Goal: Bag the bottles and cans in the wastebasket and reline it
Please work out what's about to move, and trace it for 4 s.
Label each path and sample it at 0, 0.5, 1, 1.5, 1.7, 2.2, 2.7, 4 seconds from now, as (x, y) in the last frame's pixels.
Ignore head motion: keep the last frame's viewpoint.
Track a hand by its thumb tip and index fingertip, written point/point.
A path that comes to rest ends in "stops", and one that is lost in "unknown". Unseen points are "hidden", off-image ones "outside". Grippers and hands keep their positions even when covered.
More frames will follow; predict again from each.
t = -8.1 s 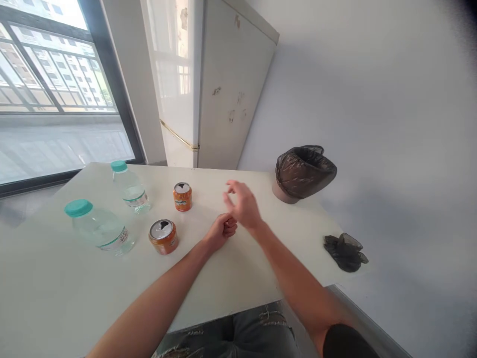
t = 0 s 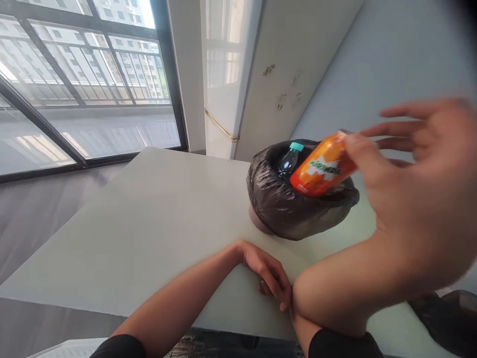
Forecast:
black trash bag: (300, 195) (300, 195) (305, 193) (304, 197) (306, 203) (348, 185) (340, 175) (320, 188)
left hand: (283, 303)/(279, 314) (290, 282)/(285, 286) (246, 214)/(273, 241) (249, 197)/(243, 214) (238, 181)/(247, 203) (204, 136)/(211, 148) (182, 93)/(182, 109) (275, 166)/(264, 152)

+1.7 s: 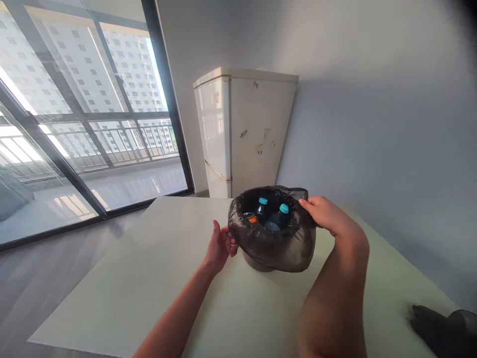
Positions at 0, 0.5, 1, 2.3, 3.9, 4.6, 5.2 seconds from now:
black trash bag: (271, 230) (263, 217) (263, 211) (262, 219) (258, 207) stops
left hand: (222, 218)/(233, 234) (193, 195)/(198, 200) (181, 172)/(181, 182) (240, 206)/(236, 196) (260, 176)/(257, 177) (268, 173)/(262, 176) (261, 173)/(261, 175)
right hand: (298, 200)/(309, 213) (330, 191)/(322, 201) (345, 178)/(339, 189) (288, 218)/(281, 198) (257, 180)/(255, 183) (261, 182)/(257, 181) (252, 182)/(254, 174)

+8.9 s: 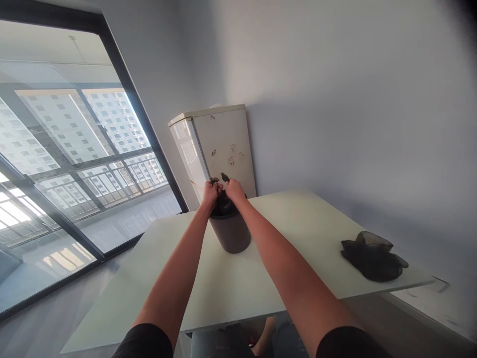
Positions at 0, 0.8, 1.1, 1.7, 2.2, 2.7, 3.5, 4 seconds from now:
left hand: (220, 181)/(218, 183) (220, 182)/(217, 184) (224, 183)/(220, 186) (218, 181)/(215, 189) (216, 181)/(214, 190) (221, 181)/(219, 189) (206, 185)/(205, 184) (211, 184)/(209, 184)
right hand: (226, 182)/(226, 185) (218, 191)/(220, 183) (226, 187)/(222, 181) (227, 185)/(219, 186) (221, 189)/(217, 188) (222, 186)/(221, 188) (232, 188)/(229, 186) (232, 190)/(227, 190)

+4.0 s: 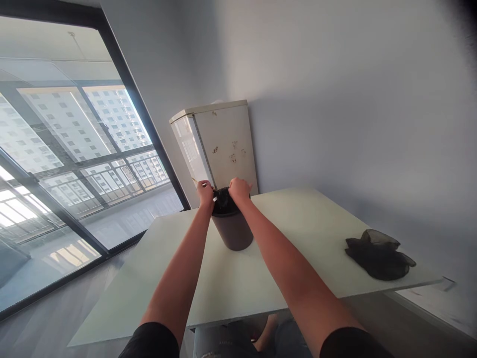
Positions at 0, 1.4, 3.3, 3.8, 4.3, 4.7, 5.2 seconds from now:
black trash bag: (223, 199) (223, 196) (318, 221) (321, 228) stops
black trash bag: (379, 256) (379, 256) (379, 256) (365, 247) (360, 264) (265, 277) (235, 279)
left hand: (212, 181)/(211, 181) (190, 191)/(192, 189) (217, 238)/(212, 236) (217, 238)/(213, 236) (214, 244)/(218, 244) (253, 271)/(254, 267) (185, 245)/(193, 258)
right hand: (234, 188)/(229, 187) (226, 185)/(221, 186) (347, 190)/(343, 193) (379, 233)/(378, 228) (378, 268)/(381, 269) (274, 283)/(293, 298) (302, 280)/(332, 307)

